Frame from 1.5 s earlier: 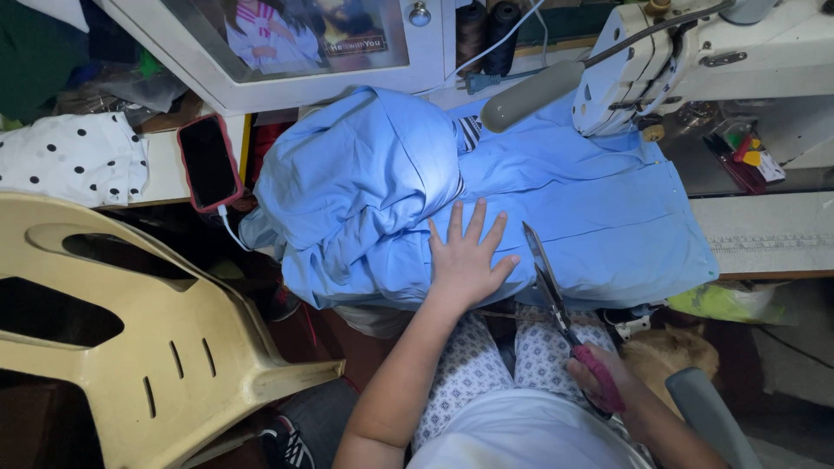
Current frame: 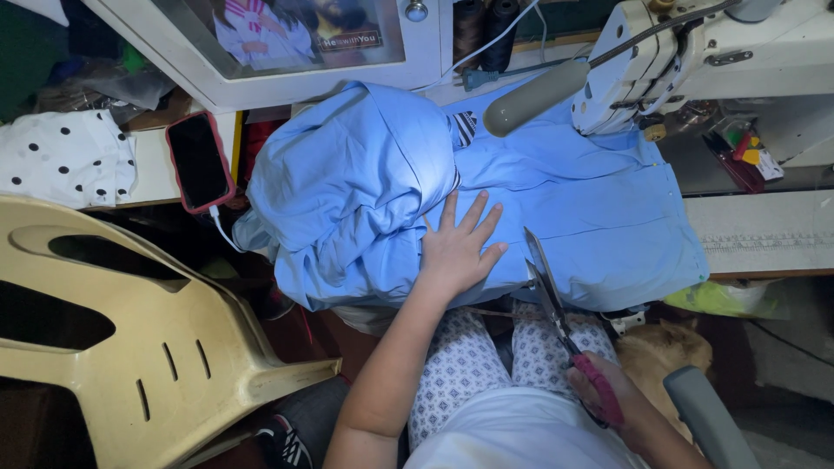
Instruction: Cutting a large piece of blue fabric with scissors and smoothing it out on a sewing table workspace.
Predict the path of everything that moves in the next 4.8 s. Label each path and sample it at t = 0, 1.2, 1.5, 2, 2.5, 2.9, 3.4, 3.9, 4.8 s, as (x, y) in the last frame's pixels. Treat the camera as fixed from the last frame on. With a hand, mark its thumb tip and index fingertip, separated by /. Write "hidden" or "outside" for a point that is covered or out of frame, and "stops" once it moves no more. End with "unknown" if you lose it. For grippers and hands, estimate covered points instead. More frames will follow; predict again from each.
light blue fabric garment: (476, 205) (465, 204) (462, 203) (463, 201) stops
scissors with pink and black handles: (562, 330) (550, 324) (552, 323) (543, 303) (543, 304) (542, 303) (539, 304) (546, 312) (541, 310)
right hand: (567, 366)/(580, 382) (544, 355)/(568, 376) (546, 356)/(573, 378) (543, 329)/(565, 350) (543, 330)/(565, 354) (543, 326)/(563, 354) (539, 328)/(562, 353) (544, 342)/(564, 361) (541, 338)/(569, 368)

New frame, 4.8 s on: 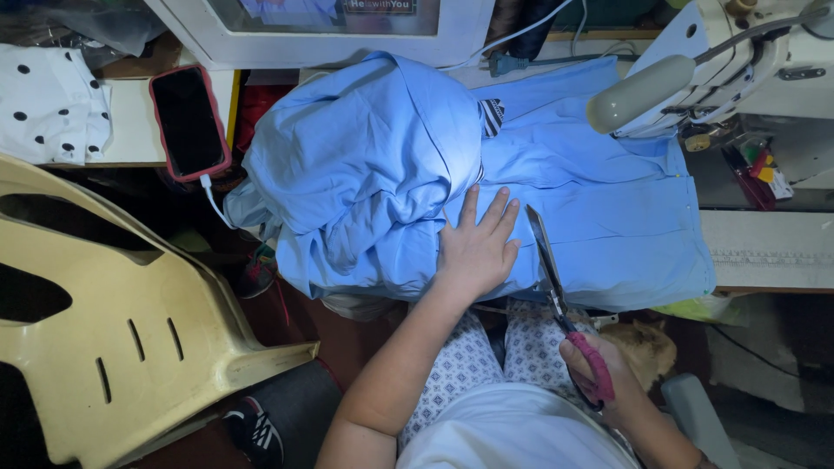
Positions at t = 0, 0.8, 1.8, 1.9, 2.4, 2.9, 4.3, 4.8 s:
light blue fabric garment: (483, 189) (484, 191) (480, 185) (480, 184) (482, 186) (492, 189) (492, 196) (507, 202)
scissors with pink and black handles: (560, 313) (557, 297) (549, 286) (547, 286) (548, 290) (628, 347) (772, 201) (773, 214)
left hand: (519, 240)/(515, 199) (518, 241)/(516, 199) (518, 242)/(517, 201) (517, 241)/(517, 201) (518, 243)/(520, 203) (523, 251)/(524, 210) (367, 163)/(369, 184) (272, 135)/(256, 116)
right hand: (560, 341)/(586, 373) (553, 322)/(573, 348) (552, 311)/(568, 345) (551, 312)/(569, 351) (545, 319)/(566, 343) (628, 397)/(630, 381) (739, 229)/(753, 221) (628, 233)/(640, 195)

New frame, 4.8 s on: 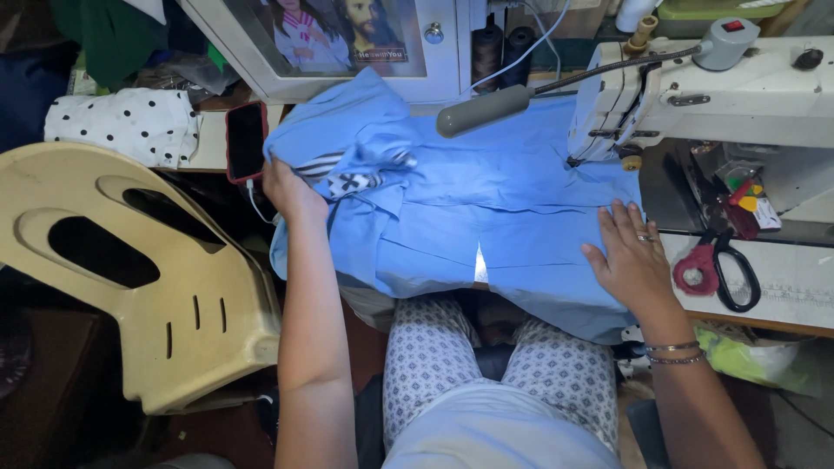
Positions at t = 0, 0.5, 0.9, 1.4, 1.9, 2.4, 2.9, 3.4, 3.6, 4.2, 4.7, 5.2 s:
left hand: (279, 145)/(274, 133) (410, 212)/(402, 178) (405, 236)/(399, 214) (411, 262)/(413, 248) (412, 274)/(424, 267) (425, 279)/(436, 275) (442, 248)/(444, 240) (429, 232)/(438, 229) (427, 239)/(441, 225) (434, 217)/(443, 219) (449, 230)/(441, 225) (466, 283)/(471, 271)
right hand: (583, 247)/(601, 214) (583, 265)/(598, 232) (582, 294)/(598, 260) (584, 295)/(600, 268) (599, 294)/(608, 277) (618, 286)/(619, 275) (621, 255)/(623, 239) (599, 229)/(626, 199) (601, 220)/(626, 190) (604, 210)/(626, 180) stops

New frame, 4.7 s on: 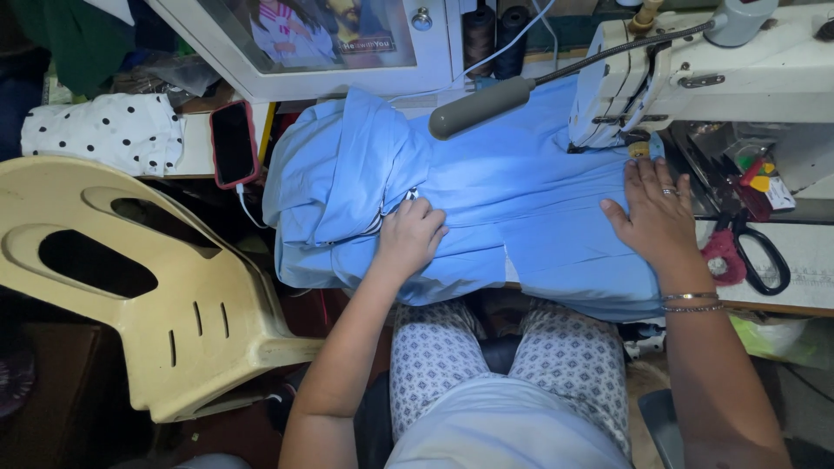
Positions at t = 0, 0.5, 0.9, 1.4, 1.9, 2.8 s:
light blue fabric garment: (469, 202) (470, 200) (466, 213) (464, 210) (463, 198) (446, 207)
left hand: (446, 227)/(437, 222) (465, 282)/(470, 269) (433, 297)/(444, 295) (415, 229)/(383, 192) (330, 140)/(330, 134) (182, 217)/(154, 211)
right hand: (604, 200)/(629, 163) (605, 202)/(633, 165) (598, 257)/(625, 215) (598, 265)/(623, 225) (592, 217)/(619, 180) (595, 214)/(623, 179)

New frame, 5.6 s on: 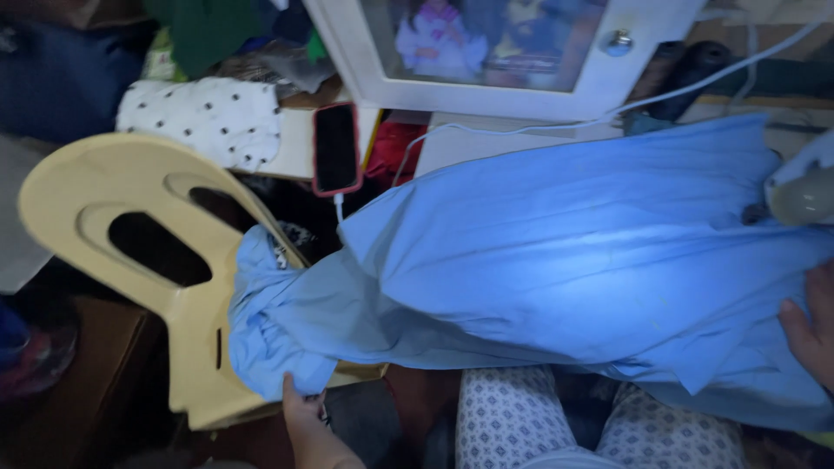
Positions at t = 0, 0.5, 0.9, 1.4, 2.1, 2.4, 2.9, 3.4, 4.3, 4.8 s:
light blue fabric garment: (560, 261) (560, 262) (556, 260) (573, 260) (580, 264) (588, 259) (587, 268) (585, 264) (595, 258) (597, 265)
left hand: (282, 364)/(297, 376) (332, 365)/(345, 363) (369, 360)/(386, 371) (421, 337)/(427, 334) (428, 361)/(431, 352) (424, 363)/(428, 352) (404, 331)/(409, 319) (311, 297)/(321, 282) (451, 206)/(435, 186) (563, 287)/(571, 277)
right hand: (777, 300)/(803, 265) (773, 306)/(804, 271) (772, 301)/(800, 267) (785, 323)/(805, 279) (793, 330)/(798, 281) (792, 300)/(798, 254) (790, 299)/(799, 253) (815, 323)/(824, 319) (797, 298)/(814, 271) (808, 291)/(812, 268)

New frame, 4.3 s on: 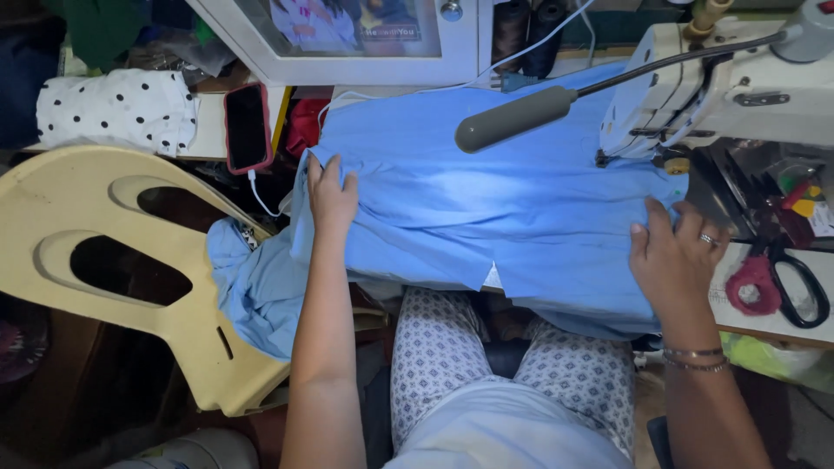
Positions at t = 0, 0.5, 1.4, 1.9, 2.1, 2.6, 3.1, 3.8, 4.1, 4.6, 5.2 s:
left hand: (350, 171)/(338, 154) (437, 235)/(443, 226) (443, 176)/(434, 159) (448, 122)/(458, 103) (462, 119)/(463, 103) (437, 163)/(434, 134) (400, 171)/(397, 144) (386, 187)/(373, 172) (381, 171)/(376, 165) (420, 167)/(412, 153) (418, 190)/(409, 174)
right hand: (639, 228)/(652, 202) (647, 220)/(653, 200) (651, 241)/(663, 251) (655, 245)/(667, 254) (656, 247)/(668, 256) (649, 249)/(657, 256) (631, 185)/(639, 185) (656, 203)/(663, 173) (658, 177)/(669, 152) (670, 157)/(668, 141) (676, 179)/(683, 180)

